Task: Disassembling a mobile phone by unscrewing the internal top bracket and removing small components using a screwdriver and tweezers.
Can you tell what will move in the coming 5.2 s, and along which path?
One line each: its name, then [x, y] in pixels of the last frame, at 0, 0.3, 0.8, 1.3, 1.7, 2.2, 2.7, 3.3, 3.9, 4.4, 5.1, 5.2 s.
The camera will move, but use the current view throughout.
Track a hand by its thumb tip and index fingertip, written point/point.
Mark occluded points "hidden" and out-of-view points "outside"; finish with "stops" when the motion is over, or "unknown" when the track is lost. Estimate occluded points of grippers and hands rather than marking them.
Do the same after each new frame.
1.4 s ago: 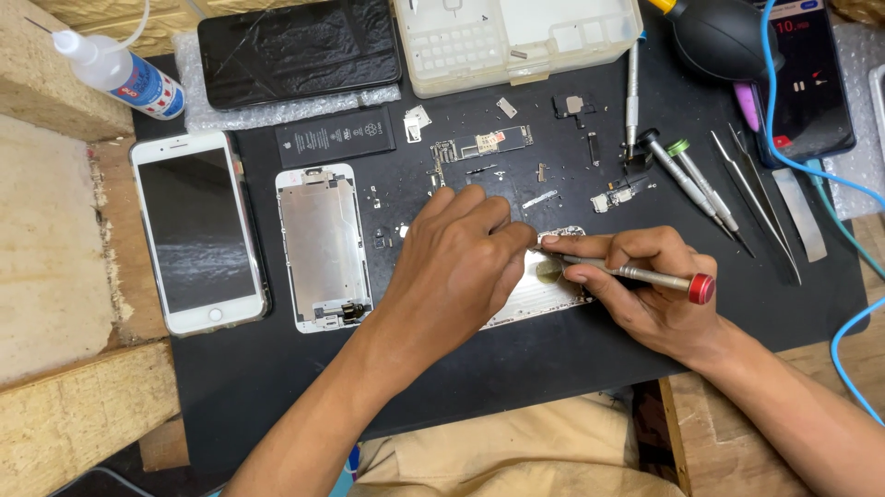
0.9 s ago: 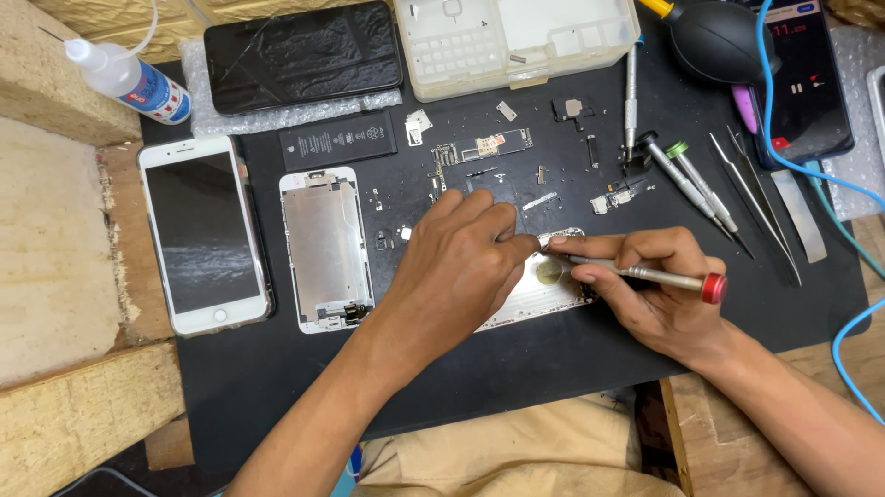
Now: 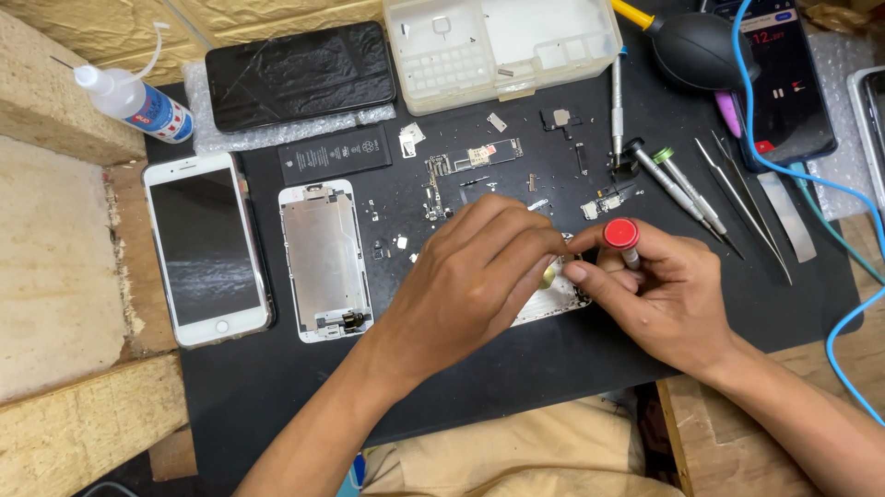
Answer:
red-capped precision screwdriver: [628, 253] [627, 253] [571, 267] [548, 269] [547, 270] [625, 189] [612, 229] [609, 243] [608, 254] [655, 227] [636, 233] [625, 242]
silver phone rear housing: [514, 280] [513, 281] [499, 292] [500, 292] [503, 291] [512, 290] stops
left hand: [551, 254]/[560, 249] [555, 257]/[556, 250] [504, 239]/[512, 237] [505, 247]/[500, 251] [512, 258]/[504, 257] [511, 243]/[508, 249] [515, 241]/[508, 248] [506, 255]/[511, 246] [514, 246]/[511, 240] [520, 259]/[518, 235] [524, 249]/[518, 236] [525, 248]/[515, 239]
right hand: [569, 265]/[575, 248] [568, 258]/[571, 252] [539, 275]/[545, 261] [525, 270]/[534, 258] [525, 269]/[538, 255] [616, 208]/[595, 207] [574, 240]/[600, 230] [566, 252]/[596, 245] [562, 255]/[590, 266] [615, 220]/[647, 223] [595, 235]/[627, 232] [580, 244]/[613, 241]

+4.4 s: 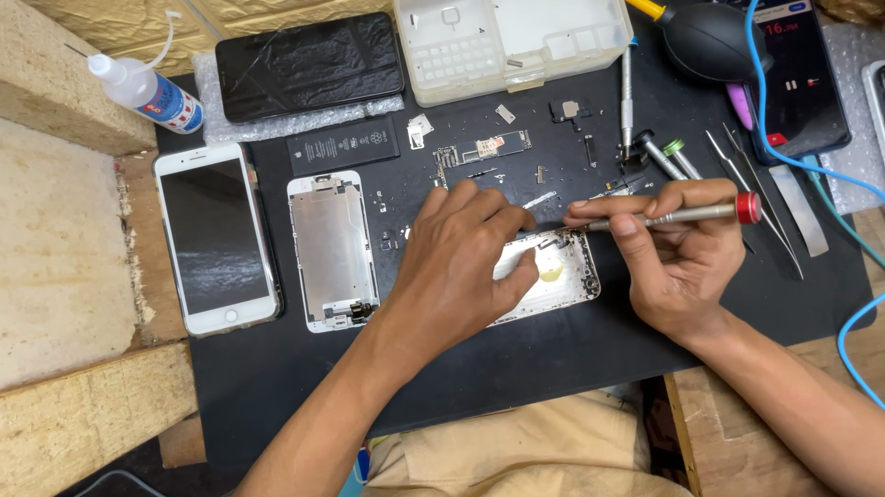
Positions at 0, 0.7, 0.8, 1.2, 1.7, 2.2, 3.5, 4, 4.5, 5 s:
red-capped precision screwdriver: [666, 218] [646, 224] [635, 234] [628, 237] [642, 234] [647, 223] [641, 226] stops
left hand: [528, 251]/[526, 228] [532, 241]/[526, 228] [533, 241]/[523, 231] [531, 240]/[522, 233] [533, 239]/[525, 227] [532, 240]/[528, 226] [529, 237]/[526, 226] [523, 235]/[547, 218] stops
right hand: [626, 211]/[658, 214] [605, 226]/[638, 223] [589, 236]/[623, 233] [580, 237]/[615, 233] [600, 232]/[635, 231] [604, 217]/[635, 220] [597, 218]/[630, 228] [599, 218]/[632, 228] [595, 216]/[633, 244] [593, 218]/[629, 235]

